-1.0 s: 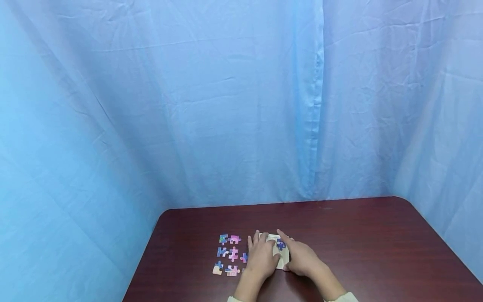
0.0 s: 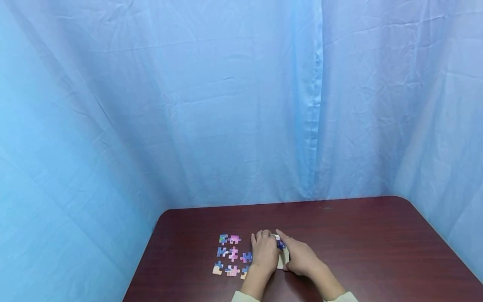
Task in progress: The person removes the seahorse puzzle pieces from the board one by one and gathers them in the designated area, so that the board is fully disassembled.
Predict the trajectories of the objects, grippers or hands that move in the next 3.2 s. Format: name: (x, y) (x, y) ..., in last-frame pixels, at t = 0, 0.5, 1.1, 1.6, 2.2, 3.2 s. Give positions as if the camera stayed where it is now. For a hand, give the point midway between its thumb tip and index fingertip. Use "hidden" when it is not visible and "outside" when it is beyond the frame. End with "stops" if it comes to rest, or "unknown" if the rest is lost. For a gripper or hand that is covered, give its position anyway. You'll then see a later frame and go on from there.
blue-purple corner puzzle piece: (280, 244) (279, 249) (277, 250) (270, 248) (253, 244) hidden
left hand: (279, 242) (279, 250) (278, 253) (271, 250) (254, 244) unknown

